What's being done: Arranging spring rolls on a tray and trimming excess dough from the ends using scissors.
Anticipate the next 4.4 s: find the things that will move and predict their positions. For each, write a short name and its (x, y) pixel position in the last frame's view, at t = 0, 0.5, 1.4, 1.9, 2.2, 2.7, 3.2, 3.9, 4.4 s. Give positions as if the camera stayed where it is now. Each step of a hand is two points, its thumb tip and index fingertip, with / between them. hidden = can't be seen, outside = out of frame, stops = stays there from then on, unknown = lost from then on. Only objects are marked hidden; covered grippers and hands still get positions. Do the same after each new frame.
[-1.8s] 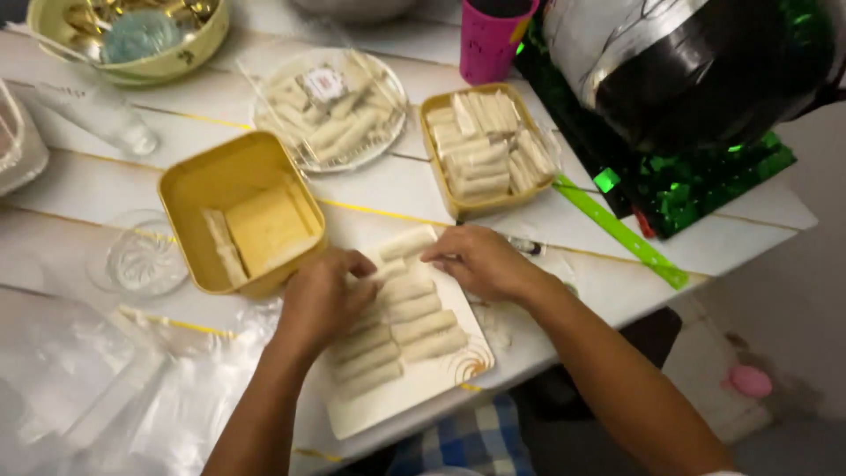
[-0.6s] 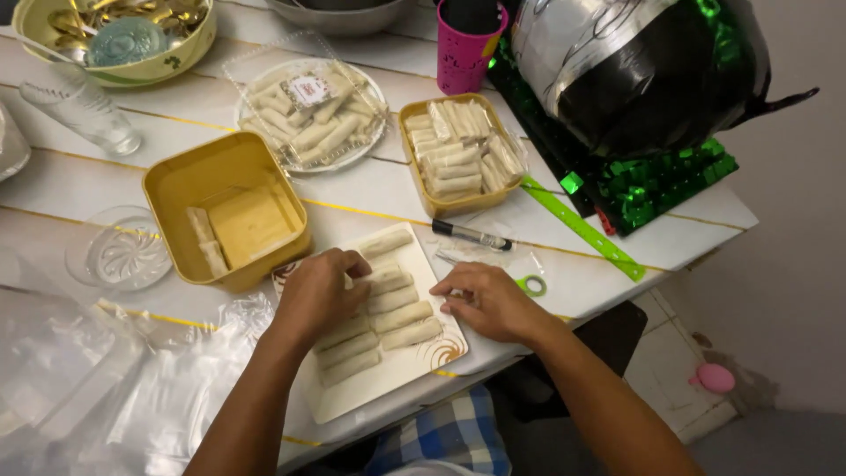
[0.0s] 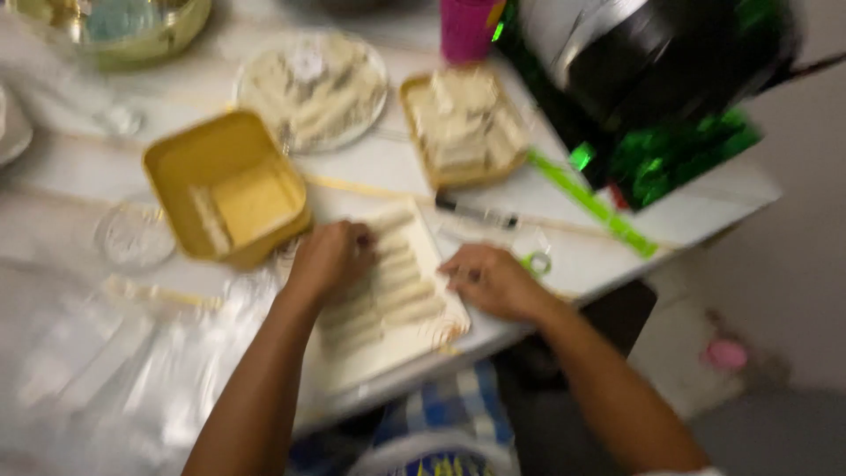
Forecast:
left hand: (371, 256)/(366, 250) (352, 249)/(360, 245) (343, 251)/(352, 237) (303, 296)/(307, 283) (278, 322)/(287, 311) (290, 330)/(296, 318) (293, 344)/(297, 331) (296, 355)/(296, 341) (329, 369)/(320, 349)
right hand: (450, 284)/(445, 276) (447, 292)/(441, 277) (450, 287)/(442, 269) (435, 316)/(430, 294) (428, 316)/(425, 294) (425, 314)/(426, 275) (428, 316)/(429, 267) (430, 318)/(433, 281) (390, 351)/(385, 321)

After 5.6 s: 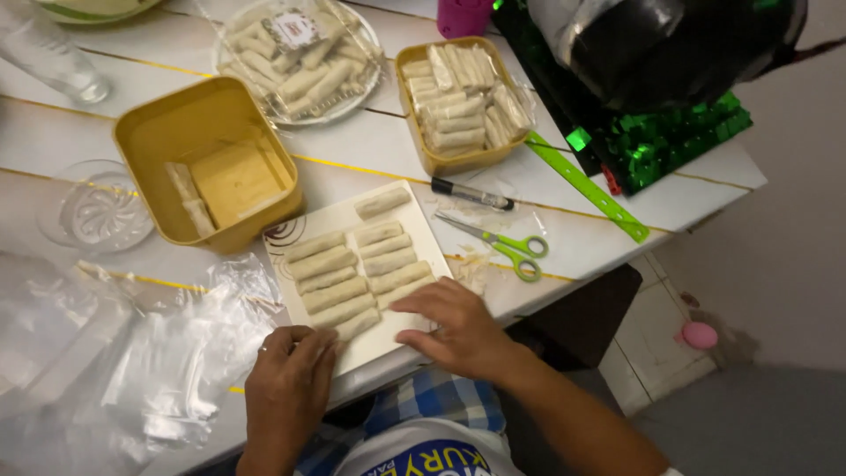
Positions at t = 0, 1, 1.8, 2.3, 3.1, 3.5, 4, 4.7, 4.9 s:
pale uncooked spring roll: (354, 327) (401, 331) (407, 310) stops
left hand: (334, 345)/(331, 333) (387, 345)/(385, 338) (386, 338)/(374, 315) (385, 336)/(374, 321) (381, 337)/(373, 323) (382, 338)/(374, 323) (381, 342)/(373, 327) (362, 344)/(352, 332) (332, 342)/(322, 332)
right hand: (396, 338)/(391, 307) (416, 338)/(412, 304) (414, 314)/(420, 281) (443, 300)/(438, 282) (457, 263)/(439, 247) (430, 289)/(428, 273) (470, 257)/(472, 257) (447, 284)/(449, 284) (488, 249)/(471, 237)

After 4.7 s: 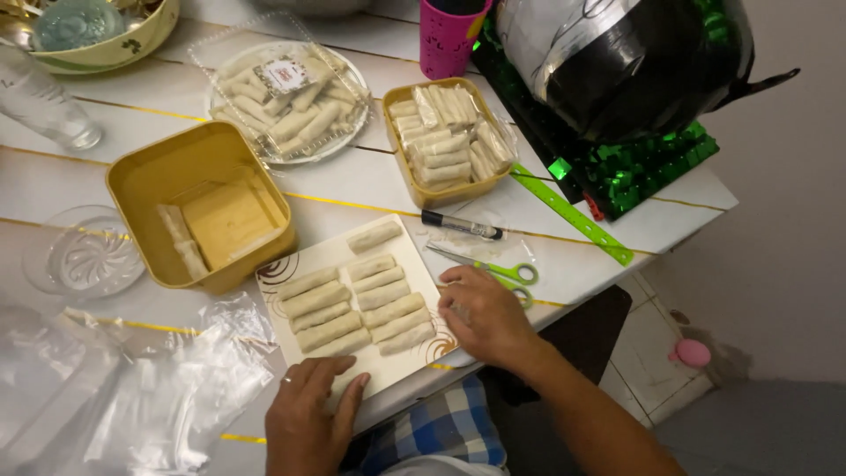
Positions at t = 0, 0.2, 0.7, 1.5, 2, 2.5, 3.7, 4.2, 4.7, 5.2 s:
left hand: (363, 376)/(352, 363) (332, 375)/(322, 365) (323, 368)/(310, 345) (331, 363)/(322, 349) (331, 361)/(325, 348) (330, 363)/(321, 351) (324, 368)/(304, 360) (326, 365)/(306, 358) (324, 367)/(294, 351) (322, 366)/(301, 360)
right hand: (443, 310)/(445, 310) (482, 274)/(465, 263) (443, 284)/(442, 276) (424, 335)/(426, 293) (415, 341)/(417, 291) (416, 344)/(420, 293) (418, 358)/(422, 306) (415, 355)/(418, 304) (414, 351)/(420, 300) (412, 353)/(414, 307)

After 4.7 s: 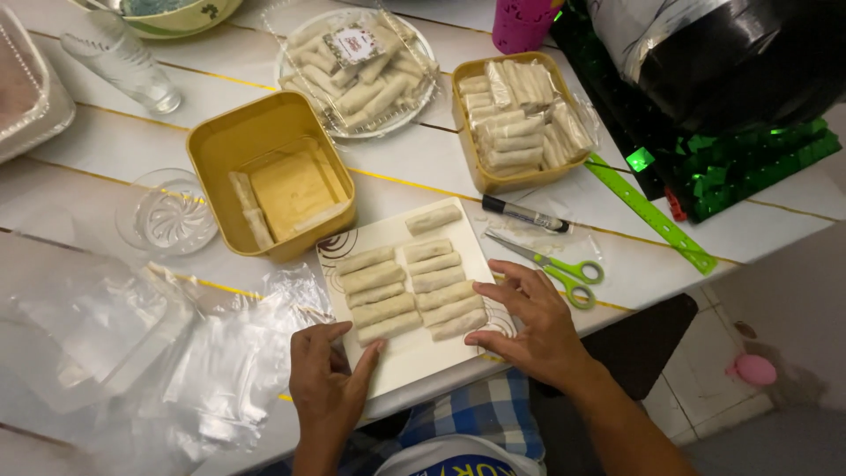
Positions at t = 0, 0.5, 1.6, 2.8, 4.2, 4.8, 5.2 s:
left hand: (376, 344)/(348, 326) (374, 344)/(355, 336) (367, 346)/(347, 333) (364, 340)/(350, 331) (361, 344)/(346, 334) (360, 348)/(345, 338) (356, 348)/(335, 337)
right hand: (467, 340)/(478, 288) (464, 342)/(472, 296) (441, 227)/(434, 215) (369, 282)/(367, 268) (479, 336)/(478, 288) (460, 335)/(469, 302) (462, 337)/(469, 294)

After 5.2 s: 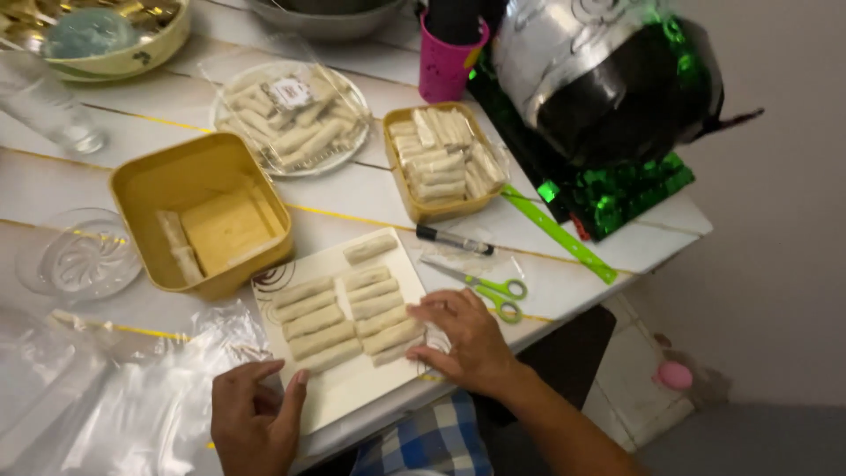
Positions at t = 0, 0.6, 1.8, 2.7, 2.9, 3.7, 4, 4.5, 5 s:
green-handled scissors: (482, 286) (482, 286) (482, 286) (482, 286) (482, 286) (490, 286) (496, 288) (497, 307) (491, 331)
pale uncooked spring roll: (383, 320) (383, 320) (383, 320) (391, 319) (384, 333) (383, 329) (387, 323) (389, 310) (415, 302)
left hand: (299, 374)/(277, 363) (398, 352)/(392, 333) (407, 336)/(406, 321) (410, 344)/(402, 330) (401, 341)/(396, 309) (406, 334)/(400, 305) (410, 327)/(408, 302) (413, 308)/(415, 291) (441, 297)/(446, 287)
right hand: (405, 352)/(410, 310) (421, 348)/(429, 307) (436, 344)/(443, 307) (453, 332)/(455, 313) (517, 307)/(514, 289) (514, 309)/(512, 280) (519, 313)/(514, 280) (524, 349)/(509, 309) (508, 377)/(497, 332)

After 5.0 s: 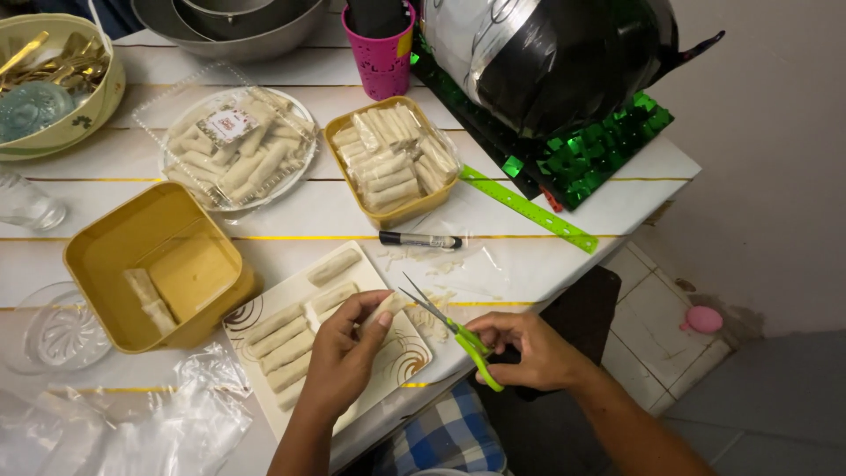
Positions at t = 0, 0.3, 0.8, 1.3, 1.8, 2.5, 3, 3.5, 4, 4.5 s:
pale uncooked spring roll: (382, 313) (389, 311) (393, 310) stops
left hand: (387, 313)/(394, 300) (398, 309)/(408, 292) (405, 310)/(412, 293) (406, 313)/(413, 296) (408, 310)/(416, 297) (406, 314)/(413, 297) (407, 319)/(417, 303) (408, 321)/(418, 305) (408, 320)/(414, 308) (404, 317)/(414, 300)
right hand: (479, 377)/(463, 331) (473, 381)/(457, 338) (474, 379)/(458, 336) (476, 378)/(460, 337) (476, 376)/(461, 336) (482, 384)/(469, 339) (477, 385)/(464, 341) (472, 386)/(461, 346) stops

